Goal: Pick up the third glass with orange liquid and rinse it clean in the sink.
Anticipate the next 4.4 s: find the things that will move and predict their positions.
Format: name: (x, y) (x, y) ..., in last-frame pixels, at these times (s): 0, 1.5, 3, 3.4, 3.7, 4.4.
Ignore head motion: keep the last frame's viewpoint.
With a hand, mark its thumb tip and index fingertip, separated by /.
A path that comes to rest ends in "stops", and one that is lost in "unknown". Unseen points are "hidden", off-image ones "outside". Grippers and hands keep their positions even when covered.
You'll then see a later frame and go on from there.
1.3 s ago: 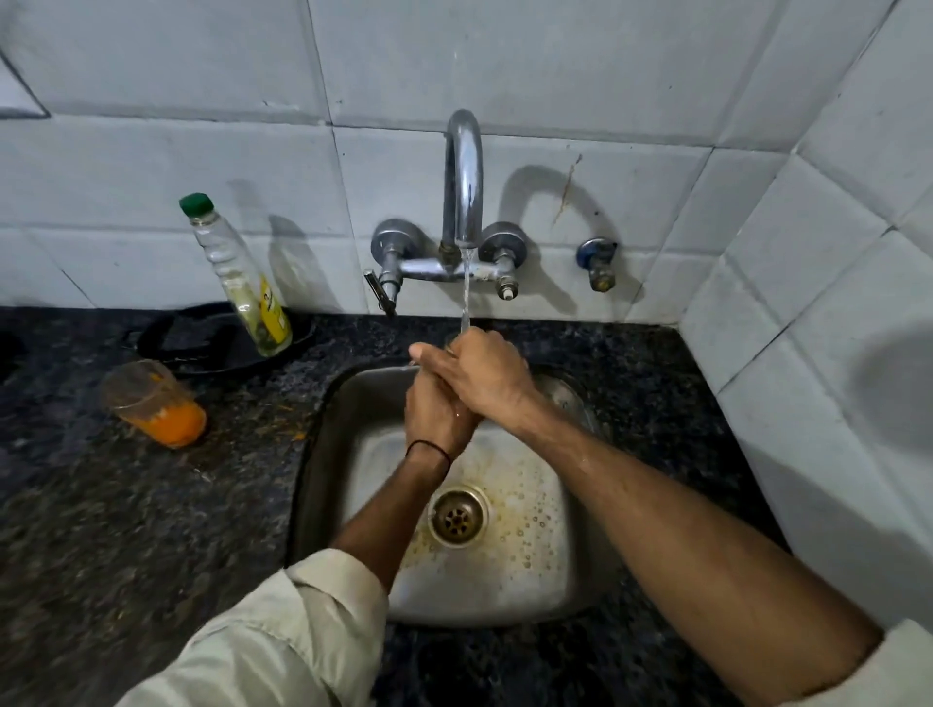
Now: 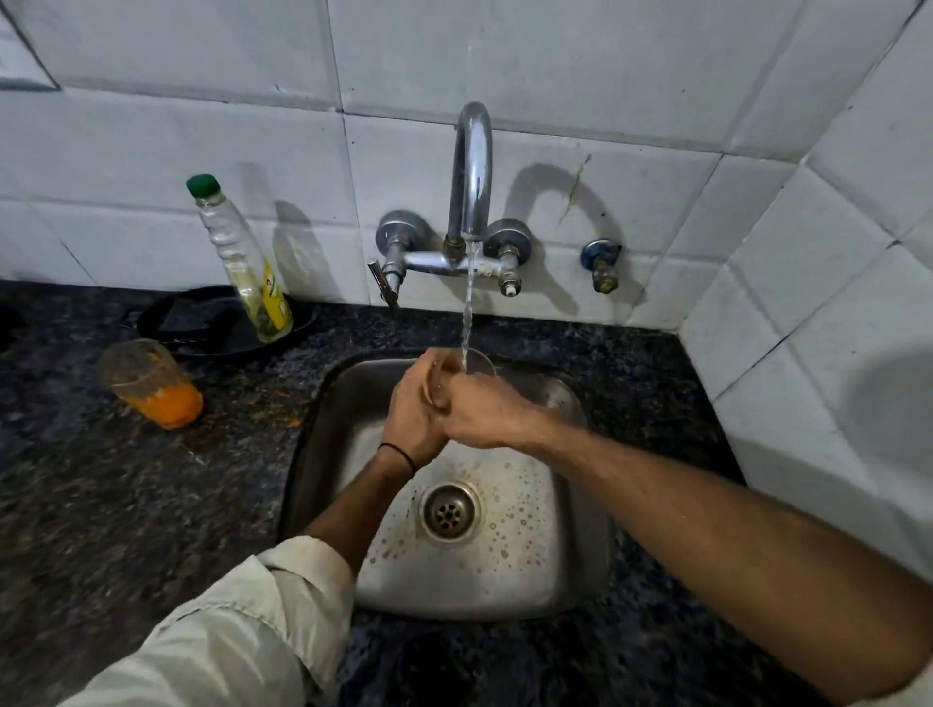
clear ribbed drinking glass: (461, 382) (450, 423) (458, 393) (454, 404) (449, 404) (430, 483)
left hand: (469, 401)/(463, 361) (487, 436)/(484, 397) (471, 433)/(471, 385) (466, 443)/(470, 380) (449, 444)/(446, 396) (455, 488)/(464, 464)
right hand: (442, 420)/(433, 420) (418, 370)/(452, 408) (475, 432)/(450, 384) (483, 436)/(441, 423) (436, 423)/(432, 414) (423, 419)/(433, 453)

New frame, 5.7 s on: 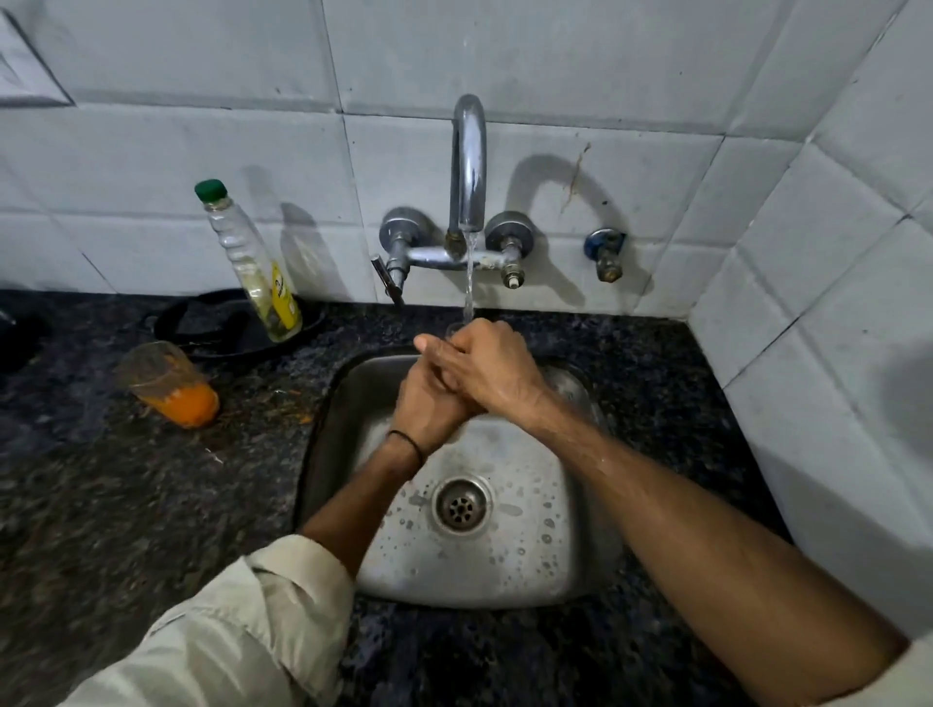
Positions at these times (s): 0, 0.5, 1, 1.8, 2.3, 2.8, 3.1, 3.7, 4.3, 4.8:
clear ribbed drinking glass: (458, 385) (465, 415) (459, 419) (462, 412) (458, 413) (458, 383) (465, 370) (464, 403) (466, 417) (461, 418)
left hand: (484, 380)/(473, 375) (489, 420)/(497, 394) (494, 419)/(495, 389) (496, 403)/(487, 379) (492, 418)/(495, 389) (473, 422)/(474, 365) (464, 379)/(467, 354) (481, 389)/(475, 376) (489, 417)/(500, 395) (492, 411)/(492, 375)
right hand: (416, 335)/(455, 378) (423, 369)/(459, 399) (430, 363)/(461, 395) (434, 356)/(462, 389) (428, 358)/(457, 398) (499, 410)/(454, 411) (436, 390)/(424, 395) (424, 349)/(448, 385) (435, 369)/(471, 398) (418, 351)/(453, 394)

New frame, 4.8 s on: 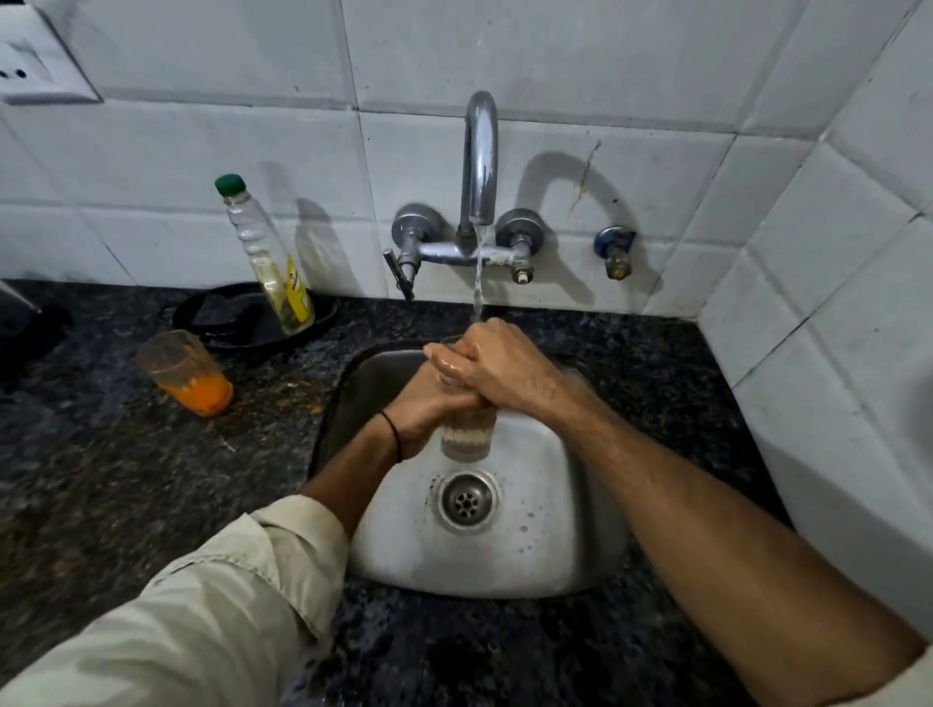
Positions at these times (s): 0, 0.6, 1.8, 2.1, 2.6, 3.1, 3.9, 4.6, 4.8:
clear ribbed drinking glass: (468, 408) (476, 382) (449, 461) (464, 403) (469, 390) (468, 372) (469, 373) (464, 380) (463, 393)
left hand: (498, 402)/(499, 367) (485, 432)/(493, 373) (468, 449)/(482, 426) (493, 393)/(486, 390) (499, 377)/(494, 350) (498, 373)/(493, 336) (502, 363)/(487, 342) (486, 364)/(480, 355) (494, 385)/(494, 366)
right hand: (428, 342)/(461, 384) (485, 419)/(463, 397) (423, 400)/(443, 430) (441, 348)/(457, 389) (433, 322)/(462, 364) (434, 316)/(456, 349) (436, 314)/(462, 353) (442, 311)/(459, 359) (435, 333)/(455, 374)

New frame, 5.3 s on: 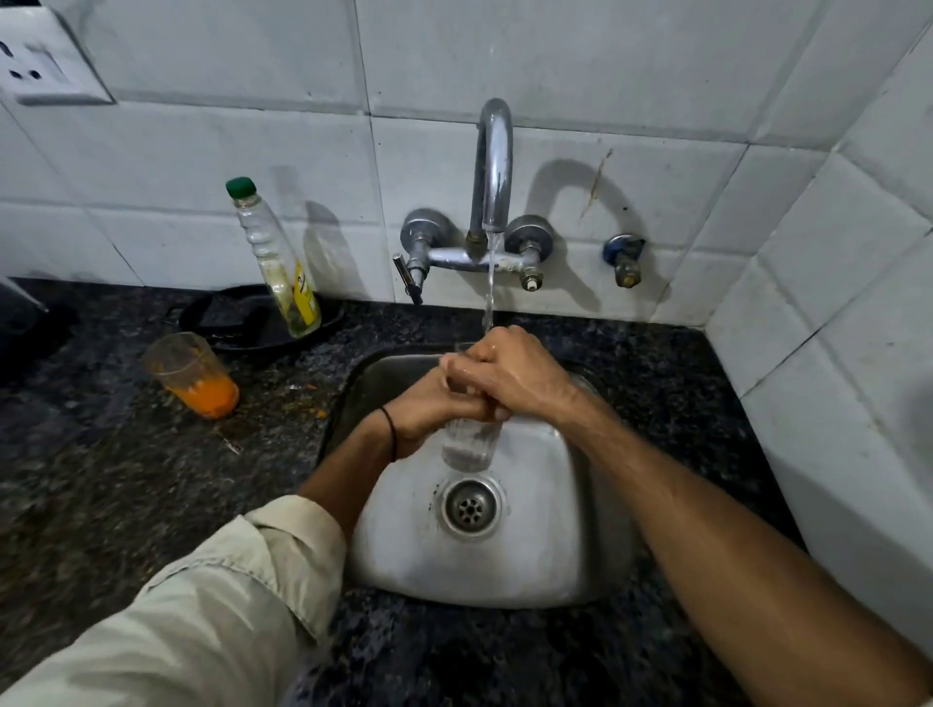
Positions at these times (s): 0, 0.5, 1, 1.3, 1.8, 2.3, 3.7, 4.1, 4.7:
clear ribbed drinking glass: (471, 417) (482, 377) (472, 382) (473, 373) (485, 412) (464, 444) (480, 395) (480, 372) (473, 420)
left hand: (498, 417)/(510, 387) (495, 419)/(505, 358) (484, 417)/(491, 365) (481, 409)/(473, 367) (517, 415)/(519, 377) (477, 467)/(482, 449) (514, 384)/(511, 363) (504, 368)/(490, 357) (506, 406)/(513, 396)
right hand: (448, 354)/(469, 391) (521, 401)/(475, 400) (530, 400)/(475, 395) (443, 381)/(452, 391) (502, 408)/(480, 411) (469, 391)/(472, 416) (450, 331)/(476, 371) (451, 327)/(472, 367) (450, 355)/(479, 384)

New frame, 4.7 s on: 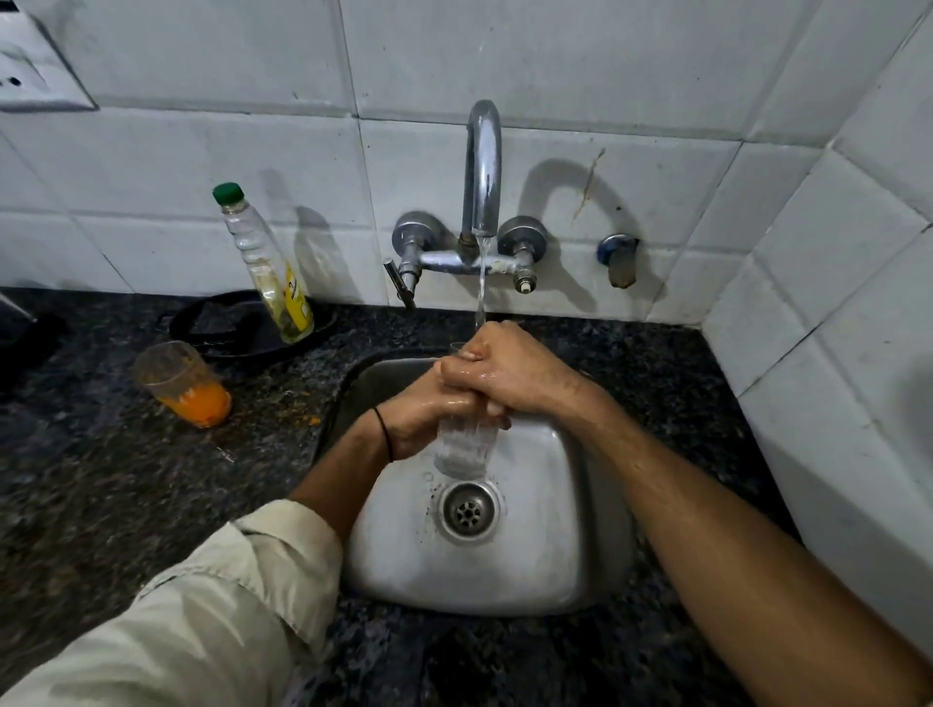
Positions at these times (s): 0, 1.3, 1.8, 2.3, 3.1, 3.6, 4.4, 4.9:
clear ribbed drinking glass: (466, 429) (483, 378) (483, 418) (469, 426) (467, 375) (465, 426) (375, 399) (32, 294)
left hand: (499, 413)/(506, 403) (481, 386)/(478, 365) (486, 380)/(488, 377) (432, 379)/(442, 388) (441, 322)/(422, 325) (487, 444)/(471, 393) (334, 390)/(338, 361) outside
right hand: (442, 362)/(472, 392) (446, 384)/(452, 413) (492, 426)/(477, 438) (435, 394)/(473, 415) (477, 308)/(486, 345) (485, 446)/(468, 451) (345, 437)/(375, 392) outside/(43, 305)

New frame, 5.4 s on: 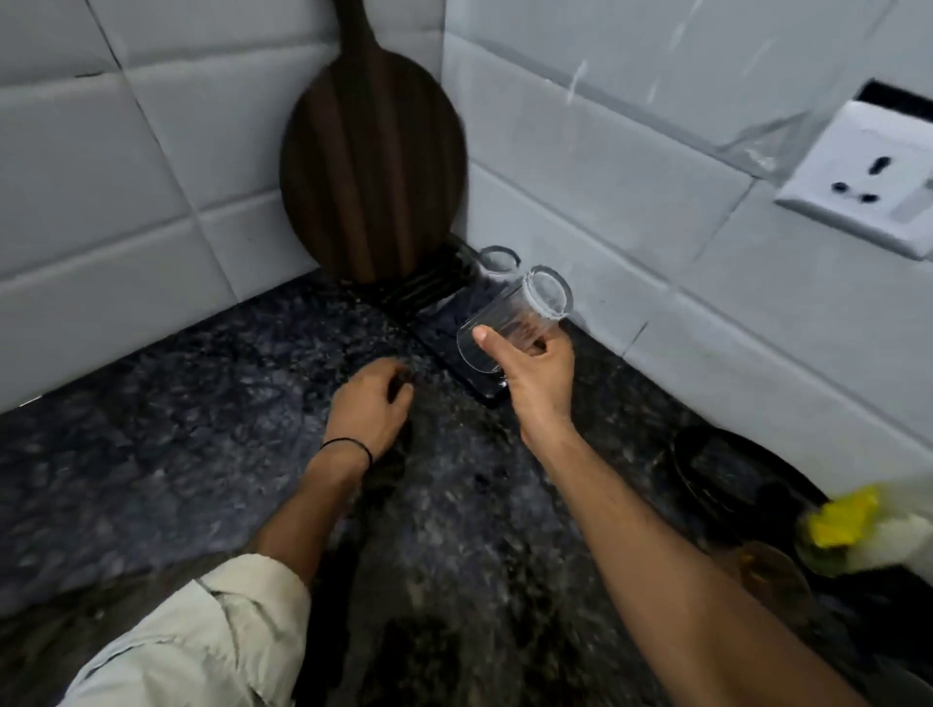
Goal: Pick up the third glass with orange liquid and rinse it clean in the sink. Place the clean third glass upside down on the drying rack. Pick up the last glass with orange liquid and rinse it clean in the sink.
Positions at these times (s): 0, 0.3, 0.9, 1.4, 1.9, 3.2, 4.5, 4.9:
clear ribbed drinking glass: (515, 319) (461, 296) (454, 294) (457, 303) (457, 303) hidden hidden hidden
drinking glass with orange liquid: (765, 583) (765, 583) (765, 583) (765, 583) (765, 583) outside outside outside
left hand: (409, 383)/(406, 368) (411, 381)/(394, 346) (412, 380)/(394, 344) (454, 397)/(456, 378) (634, 547)/(632, 504) outside outside outside
right hand: (479, 334)/(498, 328) (432, 310)/(466, 304) (426, 311)/(473, 302) (502, 380)/(507, 368) (769, 570)/(803, 568) outside outside outside

